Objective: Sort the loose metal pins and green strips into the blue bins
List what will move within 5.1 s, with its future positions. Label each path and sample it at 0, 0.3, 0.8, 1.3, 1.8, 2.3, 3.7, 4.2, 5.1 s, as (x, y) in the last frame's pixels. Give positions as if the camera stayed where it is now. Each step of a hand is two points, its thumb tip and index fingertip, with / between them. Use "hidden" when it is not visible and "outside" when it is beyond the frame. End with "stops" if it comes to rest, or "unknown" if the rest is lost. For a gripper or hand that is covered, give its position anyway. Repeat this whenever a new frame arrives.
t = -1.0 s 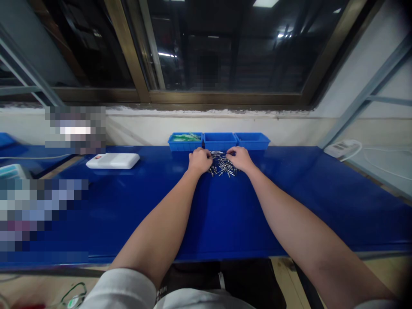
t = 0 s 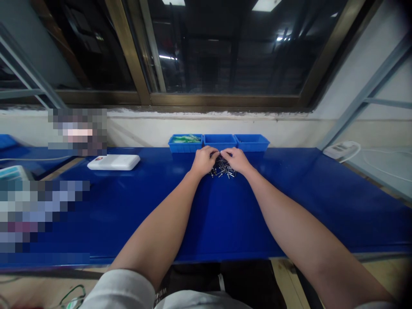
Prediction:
metal pin: hidden (225, 151) (236, 146) (248, 142) hidden hidden hidden hidden hidden
metal pin: hidden hidden hidden hidden hidden hidden (222, 153) (230, 142) hidden
left hand: (217, 153)/(220, 154) (216, 153)/(218, 154) (209, 152)/(209, 148) (206, 153)/(207, 151) (214, 158)/(211, 155) (214, 160)/(212, 157) (217, 152)/(217, 156) (213, 150)/(214, 150) (217, 159)/(214, 154)
right hand: (221, 153)/(220, 157) (223, 153)/(223, 150) (232, 148)/(232, 143) (243, 147)/(247, 138) (233, 151)/(233, 147) (222, 159)/(223, 159) (222, 153)/(222, 154) (232, 145)/(232, 141) (231, 153)/(231, 151)

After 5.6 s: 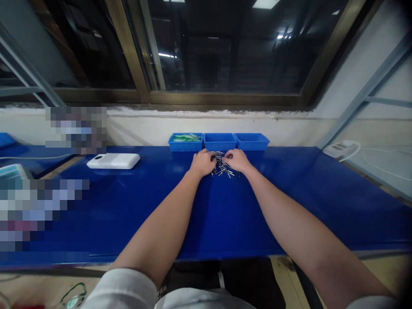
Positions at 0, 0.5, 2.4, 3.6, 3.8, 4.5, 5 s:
metal pin: hidden hidden hidden hidden hidden (223, 151) (231, 139)
left hand: (215, 158)/(216, 156) (217, 157)/(218, 153) (208, 153)/(210, 147) (231, 172)/(224, 154) (229, 165)/(225, 153) (219, 151)/(218, 155) (217, 148)/(215, 150)

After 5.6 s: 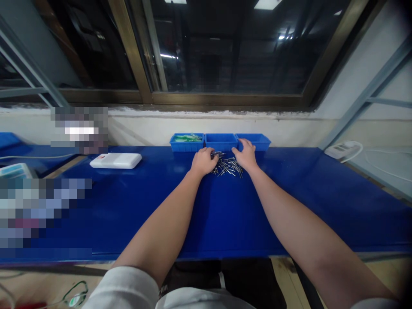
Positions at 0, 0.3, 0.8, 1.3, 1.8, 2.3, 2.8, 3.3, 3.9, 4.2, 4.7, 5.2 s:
left hand: (218, 155)/(215, 151) (225, 162)/(218, 154) unknown
right hand: (234, 148)/(238, 140) (234, 150)/(235, 145) (237, 151)/(243, 139) (234, 152)/(236, 139) (230, 156)/(233, 140) (230, 153)/(235, 138) (246, 142)/(252, 128) (224, 160)/(235, 154) (226, 158)/(228, 159) (226, 155)/(226, 158) (227, 148)/(229, 159) (226, 148)/(229, 159)

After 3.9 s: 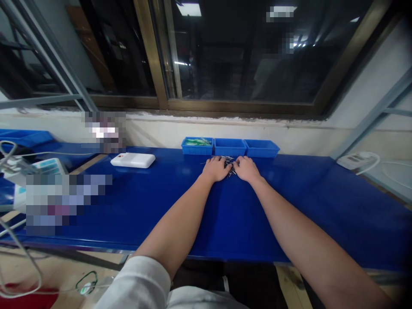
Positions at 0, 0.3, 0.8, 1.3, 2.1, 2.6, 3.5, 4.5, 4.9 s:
metal pin: hidden hidden hidden hidden (235, 156) (232, 155) (247, 146) hidden hidden
left hand: (232, 164)/(226, 160) (231, 163)/(227, 158) (235, 161)/(235, 161) (235, 159)/(235, 159) (233, 159)/(234, 159) (231, 158)/(232, 159) (224, 158)/(223, 161) (223, 159)/(222, 157) (223, 158)/(222, 157)
right hand: (234, 162)/(236, 163) (235, 159)/(235, 162) (236, 152)/(237, 163) (236, 152)/(238, 163) (237, 154)/(235, 158) (235, 155)/(231, 155) (251, 151)/(249, 145) (243, 157)/(244, 145) (248, 149)/(247, 142)

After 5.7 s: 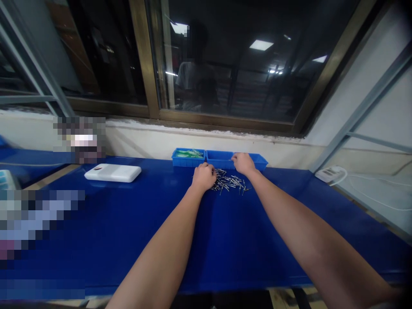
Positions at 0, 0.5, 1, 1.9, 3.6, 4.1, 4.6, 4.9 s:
left hand: (214, 172)/(214, 171) (214, 172)/(214, 170) (218, 176)/(219, 173) (221, 175)/(223, 173) (210, 169)/(209, 165) (209, 171)/(208, 167) (211, 172)/(210, 170) (212, 173)/(211, 170)
right hand: (233, 159)/(232, 160) (235, 161)/(234, 159) (225, 177)/(224, 176) (225, 169)/(225, 171) unknown

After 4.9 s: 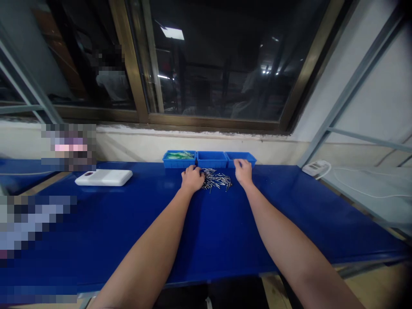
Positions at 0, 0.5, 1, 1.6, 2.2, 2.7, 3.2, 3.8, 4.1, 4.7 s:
metal pin: hidden hidden hidden (217, 172) (218, 169) (235, 158) hidden hidden hidden hidden
left hand: (202, 173)/(202, 170) (205, 173)/(204, 172) (206, 172)/(206, 169) (214, 173)/(215, 174) (211, 171)/(213, 166) (200, 170)/(199, 165) (210, 175)/(202, 169) (212, 177)/(204, 172) (212, 176)/(206, 172) (214, 176)/(209, 169)
right hand: (235, 160)/(232, 161) (225, 175)/(224, 176) (224, 172)/(224, 176) (219, 168)/(221, 177) (226, 162)/(222, 167) (239, 158)/(238, 156) (218, 173)/(226, 173) (220, 170)/(225, 170) (218, 172)/(223, 175) (218, 172)/(220, 176)

